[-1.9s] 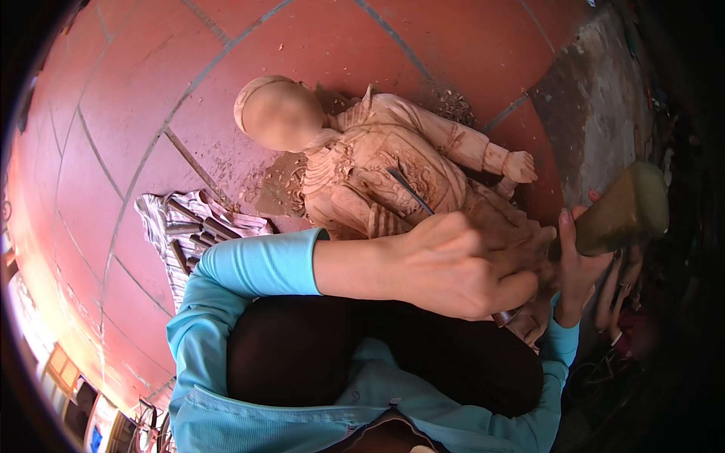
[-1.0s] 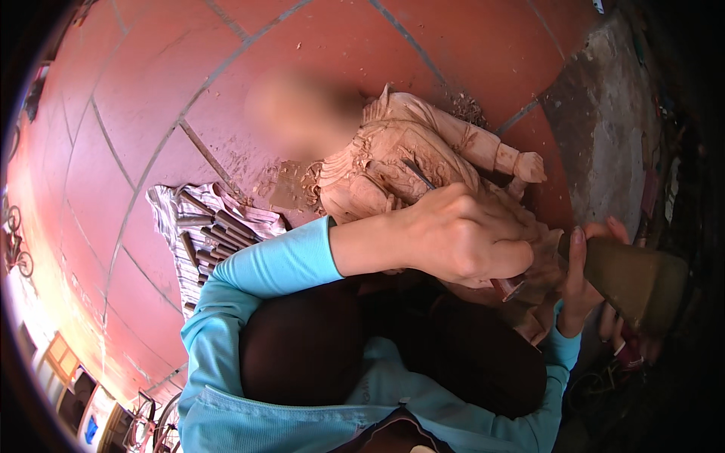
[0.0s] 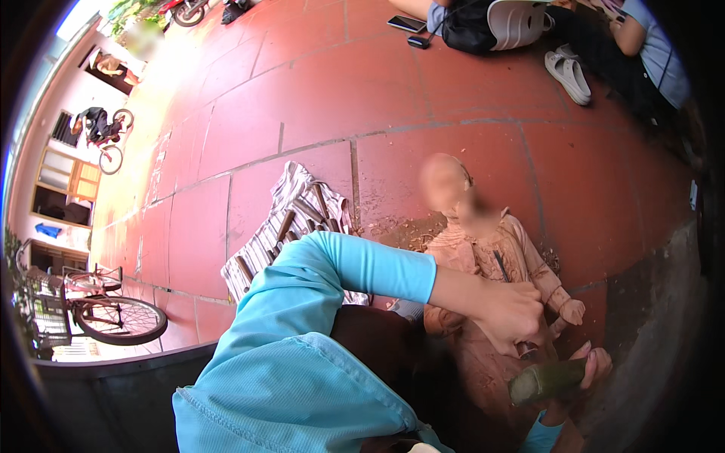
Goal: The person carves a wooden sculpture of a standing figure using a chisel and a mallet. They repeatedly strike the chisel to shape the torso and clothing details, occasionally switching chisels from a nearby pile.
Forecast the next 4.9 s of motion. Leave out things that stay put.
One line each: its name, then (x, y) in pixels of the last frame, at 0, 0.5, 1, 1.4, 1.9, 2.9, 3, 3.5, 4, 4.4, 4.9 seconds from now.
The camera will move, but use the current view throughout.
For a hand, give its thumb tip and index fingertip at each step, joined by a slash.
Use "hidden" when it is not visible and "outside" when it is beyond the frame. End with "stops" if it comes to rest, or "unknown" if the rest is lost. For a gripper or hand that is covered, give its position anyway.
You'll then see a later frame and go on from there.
steel chisel with wooden handle: (504, 272) (511, 271) (505, 273) (506, 283) (504, 276) (507, 272) (513, 267) (504, 283) (511, 272) (506, 281) (507, 287)
green club mallet: (549, 378) (552, 361) (558, 387) (551, 395) (559, 397) (562, 394) (568, 402) (572, 393) (574, 391) (576, 391) (572, 398)
left hand: (509, 356)/(523, 341) (518, 356)/(532, 335) (522, 342)/(523, 334) (515, 352)/(521, 345) (505, 351)/(521, 339) (520, 345)/(529, 337) (527, 342)/(536, 332) (508, 350)/(511, 341) (519, 353)/(529, 335) (516, 351)/(520, 342) (519, 352)/(522, 346)
right hand: (593, 346)/(596, 352) (593, 323)/(597, 336) (589, 334)/(593, 344) (585, 340)/(589, 353) (588, 343)/(597, 357) (583, 338)/(593, 349) (585, 342)/(598, 352) (587, 339)/(600, 344) (588, 338)/(601, 347) (586, 340)/(600, 343) (588, 343)/(600, 354)

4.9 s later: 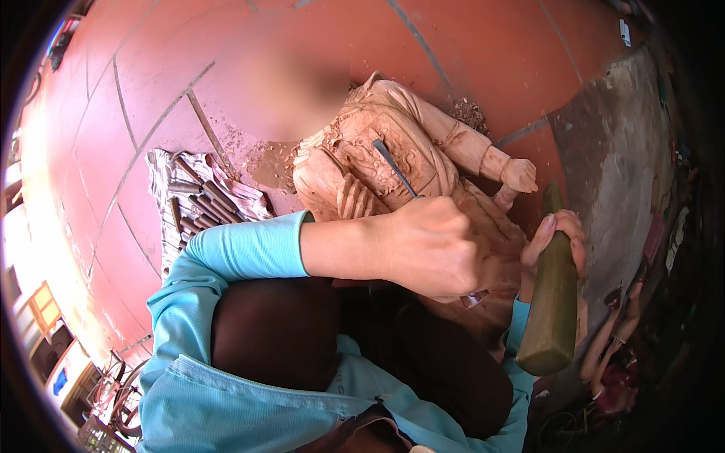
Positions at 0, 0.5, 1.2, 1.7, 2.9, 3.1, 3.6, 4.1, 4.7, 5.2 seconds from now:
steel chisel with wooden handle: (403, 180) (389, 162) (395, 162) (390, 154) (396, 161) (397, 160) (396, 162) (393, 167) (387, 157) (387, 173)
green club mallet: (553, 297) (555, 291) (534, 288) (521, 276) (527, 266) (522, 267) (521, 267) (522, 265) (551, 272) (551, 278)
left hand: (456, 260)/(457, 253) (457, 256)/(462, 249) (460, 239)/(471, 230) (463, 226)/(465, 216) (462, 244)/(480, 224) (464, 242)/(479, 223) (469, 242)/(474, 229) (463, 244)/(466, 233) (453, 277)/(441, 252) (422, 295)/(425, 273)
right hand: (553, 215)/(575, 237) (552, 212)/(575, 227) (545, 205)/(566, 227) (535, 200)/(552, 215) (537, 196)/(556, 206) (535, 197)/(553, 207) (540, 200)/(556, 213) (534, 196)/(553, 208) (541, 201)/(562, 207) (539, 202)/(561, 206)

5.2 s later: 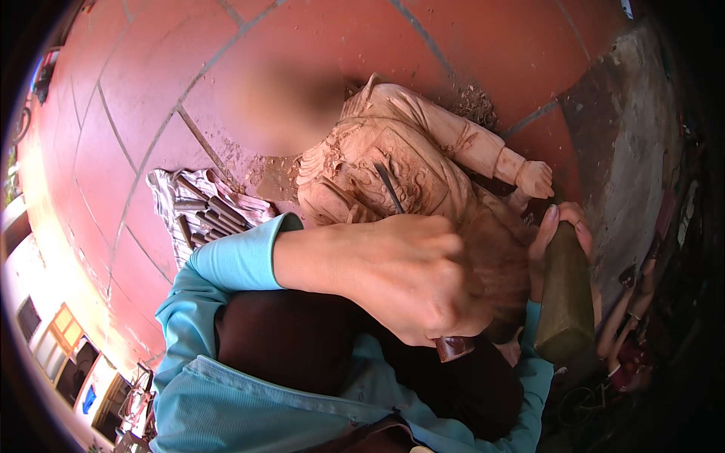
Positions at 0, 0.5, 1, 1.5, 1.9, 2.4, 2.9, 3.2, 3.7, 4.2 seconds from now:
steel chisel with wooden handle: (395, 199) (397, 196) (397, 182) (400, 196) (394, 185) (374, 177) (405, 219) (406, 209) (233, 102) (397, 235)
green club mallet: (565, 289) (548, 295) (539, 296) (550, 289) (557, 291) (553, 294) (557, 292) (557, 290) (558, 282) (565, 279)
left hand: (437, 322)/(439, 306) (444, 299)/(455, 289) (462, 258)/(468, 248) (463, 296)/(468, 292) (468, 298)/(466, 291) (453, 240)/(457, 233) (462, 319)/(461, 308) (454, 306)/(453, 297) (342, 137)/(353, 90) (475, 346)/(446, 330)
right hand: (555, 206)/(578, 217) (552, 212)/(573, 231) (550, 207)/(569, 233) (552, 207)/(573, 231) (556, 211)/(579, 225) (555, 212)/(575, 234) (559, 206)/(580, 229) (559, 207)/(580, 227) (557, 203)/(578, 223) (558, 200)/(579, 214)

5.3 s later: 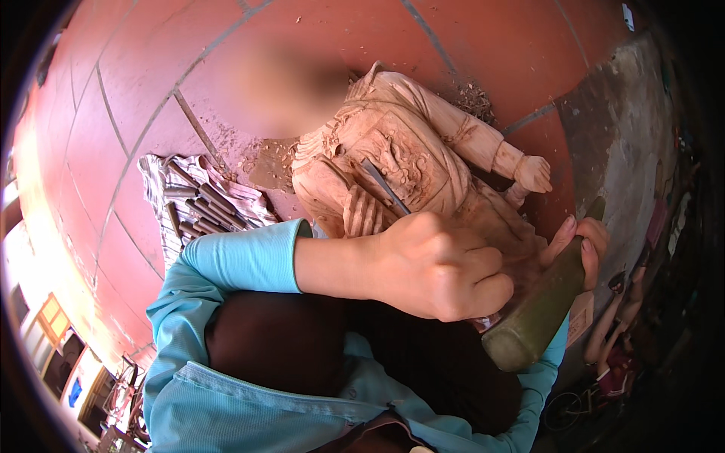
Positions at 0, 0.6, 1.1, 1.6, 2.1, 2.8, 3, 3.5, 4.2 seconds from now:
steel chisel with wooden handle: (397, 200) (395, 194) (393, 190) (391, 191) (388, 201) (389, 207) (387, 209) (395, 196) (398, 181)
green club mallet: (544, 304) (565, 298) (559, 282) (559, 286) (543, 280) (525, 316) (534, 327) (548, 310) (556, 259)
left hand: (478, 283)/(465, 282) (490, 262)/(459, 268) (497, 256)/(467, 262) (489, 253)/(471, 256) (462, 280)/(457, 273) (446, 314)/(442, 302) (449, 310)/(444, 300) (480, 273)/(471, 270) (496, 240)/(501, 225)
right hand: (577, 218)/(590, 244) (565, 206)/(587, 229) (563, 198)/(582, 217) (565, 197)/(583, 218) (556, 200)/(574, 219) (573, 230)/(581, 270) (572, 228)/(579, 267) (571, 209)/(590, 238) (565, 181)/(582, 194)

